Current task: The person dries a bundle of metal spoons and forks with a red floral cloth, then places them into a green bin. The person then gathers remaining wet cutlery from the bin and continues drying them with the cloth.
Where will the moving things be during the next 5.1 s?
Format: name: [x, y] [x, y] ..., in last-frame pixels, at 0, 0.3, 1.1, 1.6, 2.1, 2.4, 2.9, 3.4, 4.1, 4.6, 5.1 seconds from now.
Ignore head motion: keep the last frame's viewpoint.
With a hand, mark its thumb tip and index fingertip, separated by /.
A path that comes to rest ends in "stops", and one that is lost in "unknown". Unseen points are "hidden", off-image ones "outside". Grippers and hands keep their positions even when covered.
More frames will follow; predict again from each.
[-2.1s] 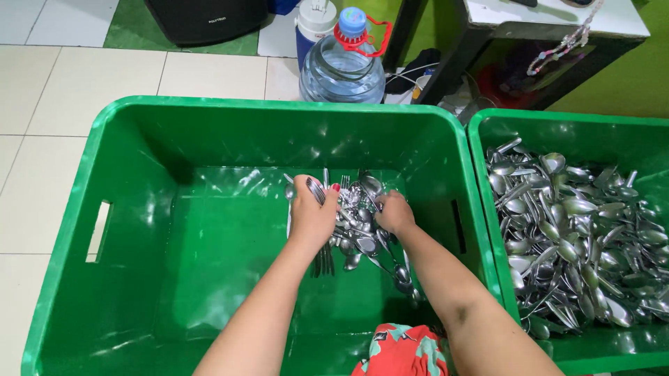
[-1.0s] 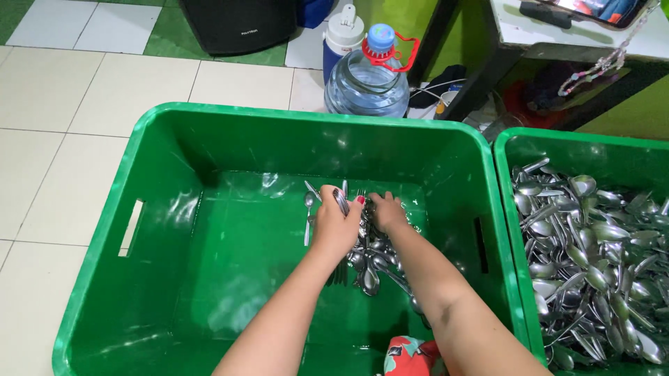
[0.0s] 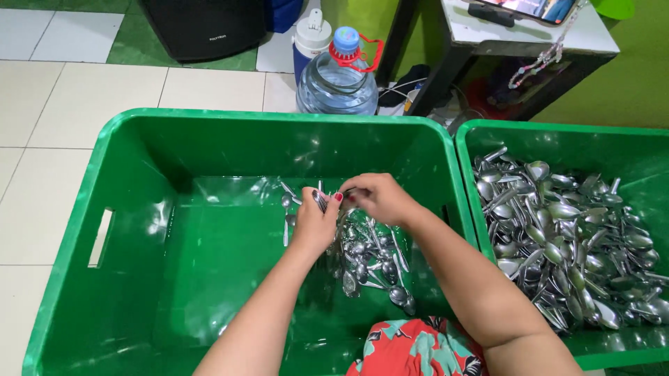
bundle of metal spoons and forks: [325, 225] [328, 227] [314, 219] [322, 225] [320, 224] [318, 221] [315, 217] [331, 219] [312, 217] [304, 220] [300, 218]
small pile of loose metal cutlery: [368, 254] [368, 254] [368, 254] [368, 254] [368, 254] [368, 254] [368, 254] [368, 254] [351, 240] [356, 234] [366, 253]
left hand: [336, 195]/[322, 200] [337, 188]/[329, 195] [336, 186]/[315, 183] [338, 199]/[320, 190] [332, 184]/[314, 183] [320, 182]/[316, 178] [333, 195]/[308, 180] [345, 206]/[330, 187] [323, 184]/[307, 170] [321, 195]/[298, 177] [317, 192]/[287, 173]
right hand: [352, 197]/[337, 191] [340, 195]/[338, 178] [385, 229]/[377, 214] [342, 200]/[334, 187] [361, 221]/[362, 226] [372, 278]/[374, 267] [368, 199]/[362, 198] [342, 190]/[340, 188] [347, 284]/[331, 266] [366, 252]/[349, 237] [377, 211]/[372, 211]

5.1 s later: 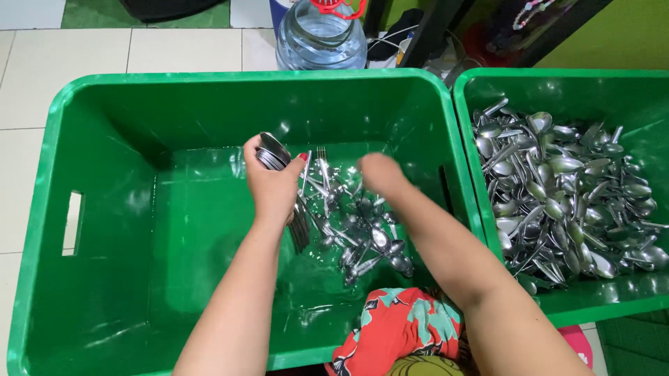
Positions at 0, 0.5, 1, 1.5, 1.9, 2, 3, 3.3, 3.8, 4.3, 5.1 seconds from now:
bundle of metal spoons and forks: [284, 188] [291, 188] [287, 194] [288, 196] [288, 191] [289, 193] [298, 198] [310, 196] [311, 196] [318, 203] [331, 197]
small pile of loose metal cutlery: [361, 225] [361, 225] [350, 216] [369, 230] stops
small bunch of metal forks: hidden hidden hidden [339, 164] [329, 174] [328, 176] [321, 179] [330, 178] [325, 177] [329, 184] [347, 166]
left hand: [300, 159]/[266, 139] [288, 152]/[258, 138] [285, 149]/[264, 136] [299, 150]/[278, 148] [303, 149]/[280, 148] [302, 151]/[281, 148] [303, 158]/[286, 152] [321, 158]/[305, 158] [328, 156]/[307, 158] [270, 158]/[319, 155] [353, 172]/[350, 169]
right hand: [368, 175]/[363, 176] [331, 221]/[312, 204] [327, 216]/[336, 217] [332, 167]/[334, 151] [333, 166]/[331, 166] [333, 164]/[332, 166] [313, 164]/[313, 165] [321, 163]/[323, 165] [314, 165]/[313, 153] [307, 191]/[306, 161] [327, 147]/[334, 130]

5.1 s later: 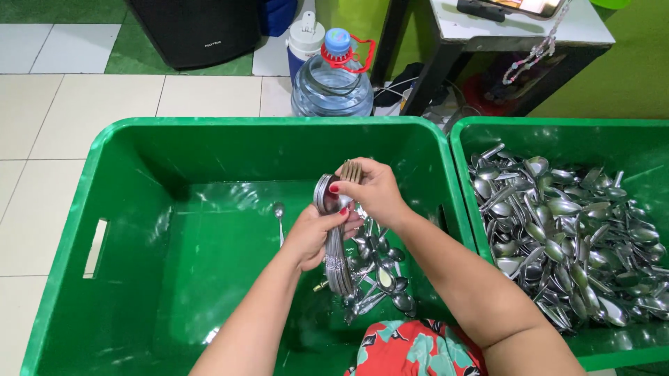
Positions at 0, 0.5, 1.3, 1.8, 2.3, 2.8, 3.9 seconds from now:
bundle of metal spoons and forks: [332, 232] [329, 230] [325, 231] [322, 228] [288, 217] [298, 220] [313, 222]
small bunch of metal forks: [348, 204] [346, 222] [329, 228] [327, 228] [290, 221] [300, 224] hidden
left hand: [353, 210]/[351, 206] [351, 210]/[344, 207] [356, 210]/[341, 215] [342, 210]/[337, 207] [305, 183]/[296, 198] [312, 205]/[306, 205] [340, 196]/[327, 210]
right hand: [330, 185]/[337, 171] [329, 197]/[332, 183] [324, 185]/[321, 177] [324, 190]/[322, 175] [347, 265]/[352, 255] [351, 219]/[344, 210] [346, 217]/[347, 210]

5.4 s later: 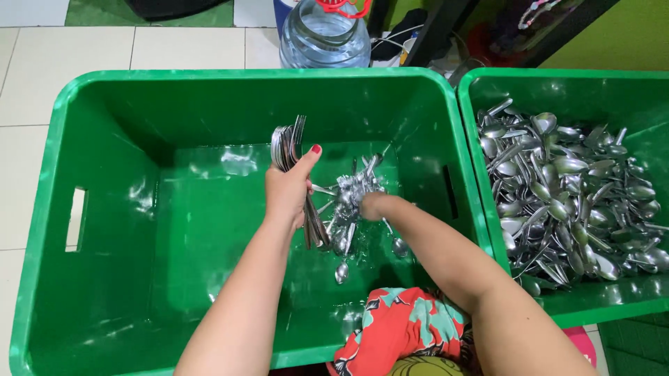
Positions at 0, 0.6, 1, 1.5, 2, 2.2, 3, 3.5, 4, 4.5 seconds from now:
bundle of metal spoons and forks: [299, 183] [295, 182] [292, 181] [295, 181] [293, 177] [290, 180] [319, 183] [337, 186] [312, 176] [272, 170]
small pile of loose metal cutlery: [355, 207] [354, 196] [354, 192] [346, 197] [355, 207] [368, 218] stops
left hand: [320, 149]/[306, 167] [314, 146]/[300, 163] [311, 144]/[297, 161] [307, 138]/[298, 161] [312, 138]/[297, 158] [310, 137]/[294, 157] [347, 157]/[328, 158] [373, 200]/[348, 166] [341, 169]/[323, 150] [293, 141]/[271, 133]
right hand: [373, 217]/[375, 216] [337, 273]/[327, 268] [345, 246]/[337, 240] [362, 171]/[351, 151] [368, 195]/[368, 196] [369, 185]/[372, 173] [345, 171]/[353, 150] [341, 181]/[343, 139] [343, 178]/[349, 144] [379, 303]/[387, 289]

